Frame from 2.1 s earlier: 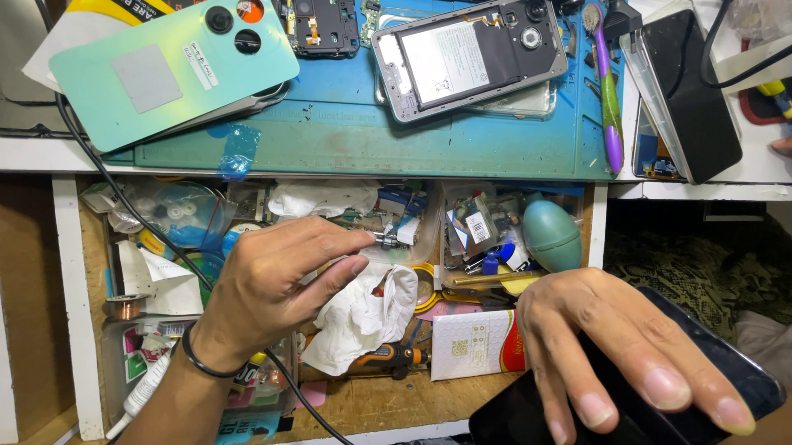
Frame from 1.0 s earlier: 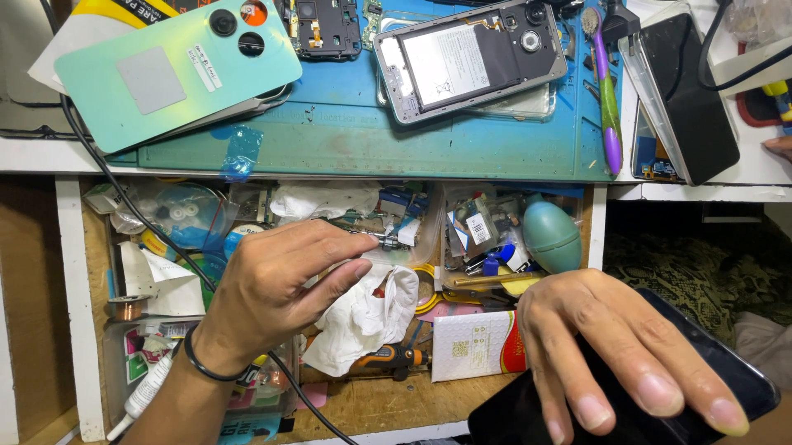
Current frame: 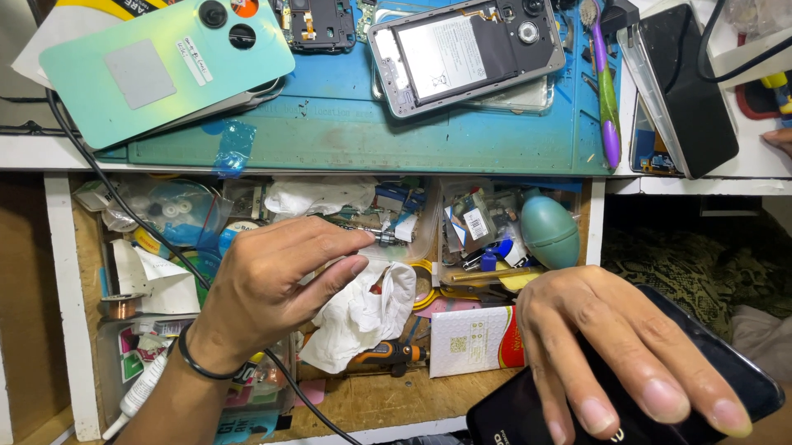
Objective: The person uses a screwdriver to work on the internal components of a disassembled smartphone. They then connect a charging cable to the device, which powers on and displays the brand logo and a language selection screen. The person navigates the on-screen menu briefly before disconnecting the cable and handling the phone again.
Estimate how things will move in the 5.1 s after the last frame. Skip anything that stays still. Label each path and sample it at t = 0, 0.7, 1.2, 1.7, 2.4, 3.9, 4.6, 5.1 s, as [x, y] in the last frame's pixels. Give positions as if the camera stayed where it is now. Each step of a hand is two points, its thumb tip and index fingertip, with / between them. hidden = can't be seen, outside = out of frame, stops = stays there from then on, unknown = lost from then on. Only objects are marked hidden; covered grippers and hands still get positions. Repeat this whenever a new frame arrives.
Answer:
black Realme smartphone without back cover: [629, 396] [497, 221] [485, 222] [528, 265] [516, 295] [547, 385] [479, 221] [458, 271]
black charging cable: [193, 271] [193, 271] [159, 293] [109, 345] stops
left hand: [362, 262]/[370, 243] [321, 299]/[367, 269] [376, 287]/[378, 274] [351, 342]/[389, 272] [338, 303]/[382, 261] [400, 391]/[392, 398] [353, 259]/[318, 162] [369, 336]/[283, 197]
right hand: [708, 413]/[731, 420] [572, 202]/[562, 161] [554, 205]/[540, 170] [593, 243]/[600, 232] [571, 271]/[574, 253] [623, 409]/[628, 430] [535, 195]/[525, 158] [520, 249]/[480, 246]

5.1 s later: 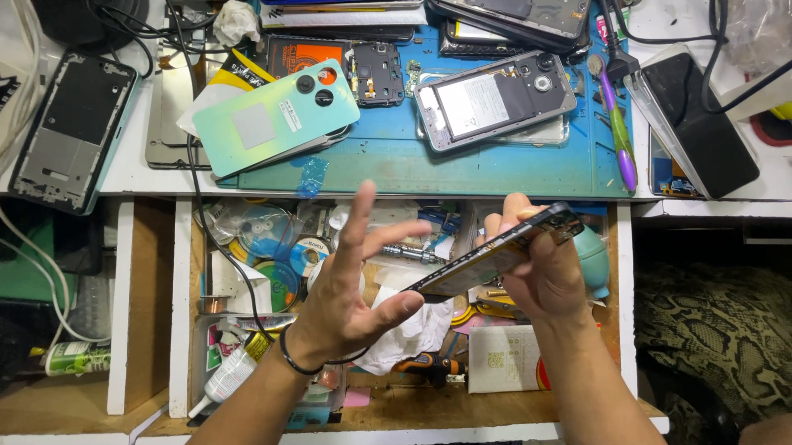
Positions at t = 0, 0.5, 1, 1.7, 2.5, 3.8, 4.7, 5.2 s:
black Realme smartphone without back cover: [491, 257] [530, 364] [519, 370] [515, 369] [475, 264] [467, 257] [446, 229] [492, 222]
left hand: [421, 300]/[367, 190] [428, 410]/[482, 274] [436, 410]/[436, 239] [433, 410]/[436, 236] [423, 274]/[478, 317] [418, 276]/[484, 320] [447, 292]/[440, 216] [413, 309]/[403, 194]
right hand: [540, 237]/[509, 238] [616, 404]/[594, 402] [612, 422]/[593, 434] [616, 400]/[587, 410] [507, 219]/[474, 195] [501, 222]/[530, 227] [441, 273]/[475, 184] [516, 256]/[440, 201]

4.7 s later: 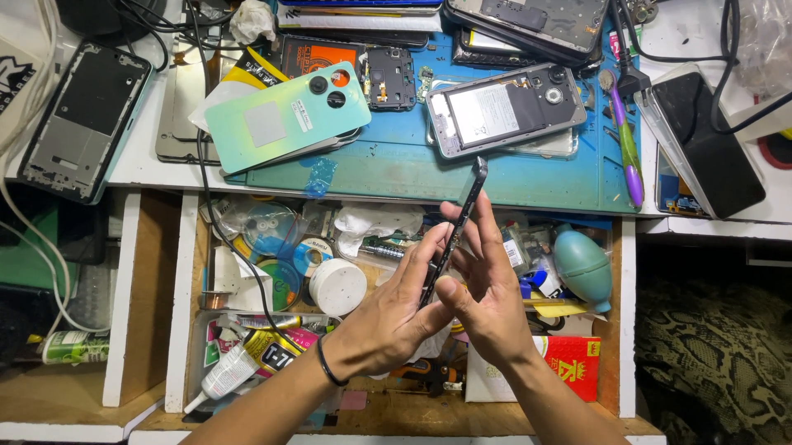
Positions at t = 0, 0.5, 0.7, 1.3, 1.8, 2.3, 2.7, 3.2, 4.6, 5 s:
black Realme smartphone without back cover: [453, 237] [499, 232] [503, 234] [475, 240] [471, 237] [482, 226] [497, 240] [505, 237] [539, 235] [540, 236]
left hand: [453, 301]/[446, 224] [420, 316]/[411, 201] [402, 303]/[403, 197] [341, 346]/[339, 212] [378, 233]/[412, 226] [321, 204]/[357, 196] [366, 208]/[394, 210] [403, 229]/[422, 247] [430, 255]/[437, 280] [429, 254]/[433, 282]
right hand: [446, 281]/[482, 193] [523, 267]/[447, 209] [547, 263]/[450, 220] [514, 267]/[432, 218] [501, 257]/[473, 196] [520, 242]/[474, 192] [547, 264]/[476, 204] [552, 266]/[480, 207] [591, 264]/[500, 213] [573, 245]/[492, 204]

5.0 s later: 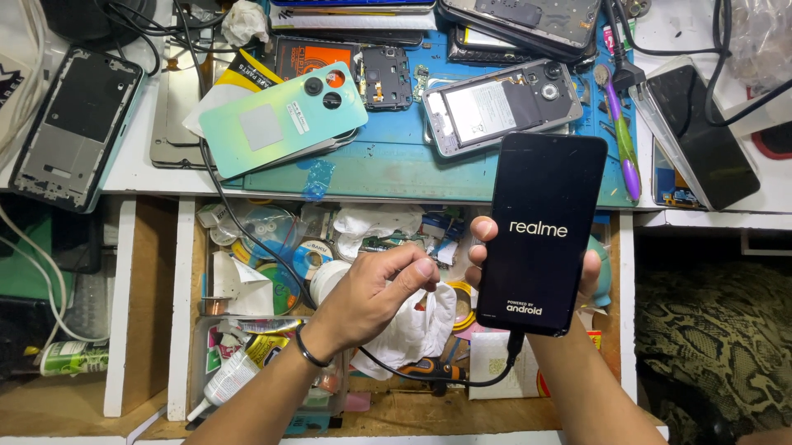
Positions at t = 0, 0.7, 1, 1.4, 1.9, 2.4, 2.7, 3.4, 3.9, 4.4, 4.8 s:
black Realme smartphone without back cover: [541, 234] [539, 237] [538, 237] [536, 239] [536, 238] [539, 239] [535, 243] [525, 246] [557, 233] [594, 244] [585, 244]
black charging cable: [301, 282] [301, 282] [301, 282] [301, 282] [301, 282] [301, 282] [301, 282] [301, 282] [301, 282] [277, 285] [276, 288]
left hand: [432, 256]/[436, 284] [431, 257]/[436, 283] [432, 257]/[436, 285] [432, 258]/[436, 286] [433, 259]/[435, 286] [434, 259]/[436, 287] [432, 261]/[434, 287] [431, 261]/[442, 280] [426, 292]/[438, 229] [453, 300]/[462, 275] [450, 292]/[459, 280]
right hand: [574, 242]/[492, 203] [539, 248]/[479, 222] [536, 252]/[476, 225] [534, 252]/[474, 227] [605, 261]/[490, 221] [607, 269]/[485, 226] [606, 277]/[483, 231] [573, 275]/[497, 209] [569, 274]/[567, 183] [565, 290]/[611, 215] [560, 291]/[609, 211]

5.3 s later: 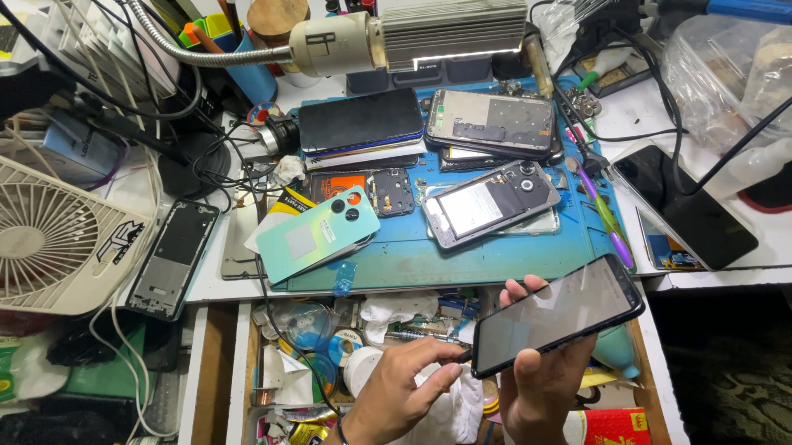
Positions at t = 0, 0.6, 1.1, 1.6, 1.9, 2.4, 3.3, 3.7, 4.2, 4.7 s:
black Realme smartphone without back cover: [557, 316] [559, 315] [556, 312] [540, 299] [538, 300] [537, 298] [516, 306] stops
left hand: [458, 364]/[464, 359] [458, 364]/[465, 351] [458, 364]/[465, 351] [461, 364]/[464, 352] [461, 364]/[464, 351] [461, 366]/[464, 354] [466, 382]/[450, 307] [460, 376]/[440, 344] [464, 376]/[459, 379] [464, 376]/[464, 377]
right hand: [531, 357]/[582, 285] [529, 354]/[585, 286] [526, 347]/[581, 282] [526, 320]/[576, 272] [523, 319]/[573, 274] [522, 319]/[568, 272] [509, 331]/[526, 274] [513, 337]/[520, 277] stops

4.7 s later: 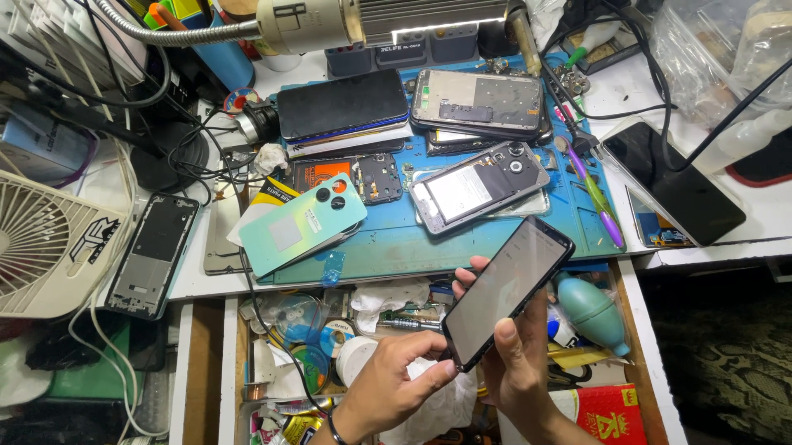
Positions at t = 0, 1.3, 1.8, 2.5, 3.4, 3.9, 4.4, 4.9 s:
black Realme smartphone without back cover: [507, 292] [518, 293] [523, 297] [525, 297] [530, 291] [548, 284] [543, 287] [514, 296]
black charging cable: [298, 368] [303, 369] [304, 370] [305, 370] [308, 368] [323, 350] stops
left hand: [453, 362]/[454, 363] [472, 378]/[471, 368] [474, 377]/[482, 368] [476, 379]/[484, 368] [476, 384]/[481, 367] [463, 422]/[476, 380] [451, 387]/[473, 361] [431, 363]/[442, 308]
right hand: [504, 321]/[511, 256] [529, 324]/[496, 254] [573, 314]/[501, 257] [563, 321]/[505, 255] [577, 295]/[507, 245] [575, 267]/[535, 245] [547, 266]/[525, 227] [523, 280]/[452, 273]

